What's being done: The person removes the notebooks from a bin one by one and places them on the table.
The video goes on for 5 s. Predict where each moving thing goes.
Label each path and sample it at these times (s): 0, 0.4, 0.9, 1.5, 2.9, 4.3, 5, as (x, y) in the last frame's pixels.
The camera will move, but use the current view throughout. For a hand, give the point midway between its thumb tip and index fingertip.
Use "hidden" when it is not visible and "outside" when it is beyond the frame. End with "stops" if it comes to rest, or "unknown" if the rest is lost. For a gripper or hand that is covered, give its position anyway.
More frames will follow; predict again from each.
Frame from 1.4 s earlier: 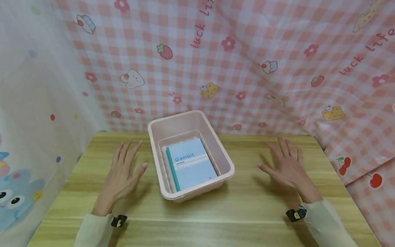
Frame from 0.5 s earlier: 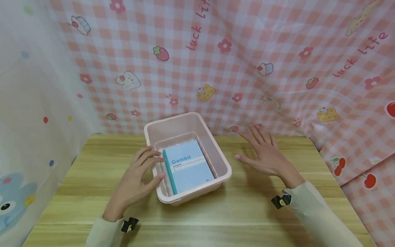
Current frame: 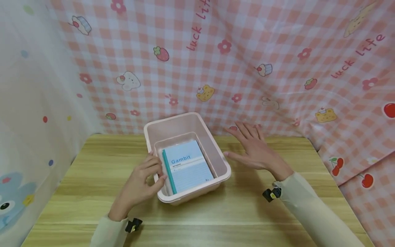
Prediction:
right hand: (224, 140) (215, 135) (201, 129) (184, 129) (164, 148) (166, 155) (166, 154)

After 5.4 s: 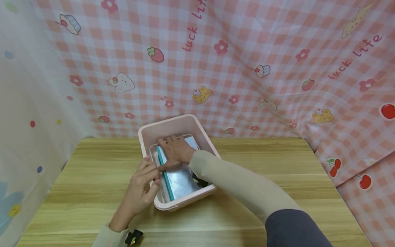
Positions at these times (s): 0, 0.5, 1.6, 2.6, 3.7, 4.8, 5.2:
light blue Gambit notebook: (182, 168) (181, 165) (180, 151) (195, 133) (247, 132) (251, 156) (248, 160)
right hand: (161, 156) (156, 150) (155, 134) (175, 105) (227, 107) (229, 134) (226, 139)

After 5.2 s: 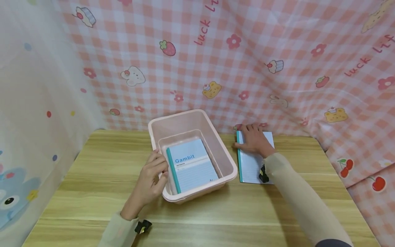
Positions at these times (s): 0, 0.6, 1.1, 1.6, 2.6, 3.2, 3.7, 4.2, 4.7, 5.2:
right hand: (234, 136) (231, 139) (232, 137) (231, 134) (216, 122) (198, 115) (178, 123) (172, 140) (167, 148) (169, 148)

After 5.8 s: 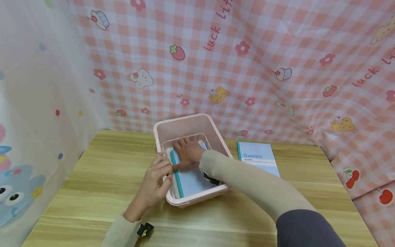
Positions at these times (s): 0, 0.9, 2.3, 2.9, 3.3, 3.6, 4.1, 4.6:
light blue Gambit notebook: (195, 170) (194, 167) (193, 156) (197, 146) (202, 142) (208, 140) (236, 142) (264, 148)
right hand: (173, 155) (171, 150) (165, 139) (168, 128) (171, 119) (176, 116) (203, 120) (232, 124)

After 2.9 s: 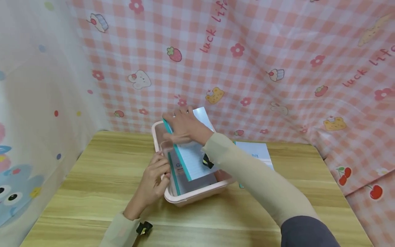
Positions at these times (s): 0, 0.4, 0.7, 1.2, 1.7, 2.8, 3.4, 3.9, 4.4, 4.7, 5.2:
light blue Gambit notebook: (194, 144) (198, 140) (205, 139) (232, 140) (259, 146) (297, 162) (298, 166) (292, 167) stops
right hand: (166, 128) (168, 119) (173, 116) (200, 120) (228, 123) (267, 137) (267, 143) (264, 144) (262, 143) (258, 140) (247, 137)

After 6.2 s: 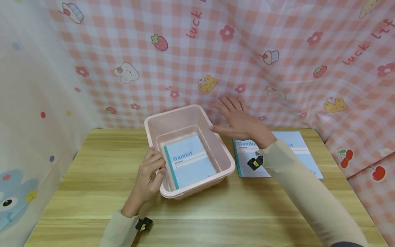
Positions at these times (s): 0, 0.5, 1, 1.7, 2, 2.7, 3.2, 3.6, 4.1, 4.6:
right hand: (209, 116) (186, 114) (172, 122) (167, 138) (166, 141) (164, 147) (167, 151) (168, 151) (167, 149) (167, 147)

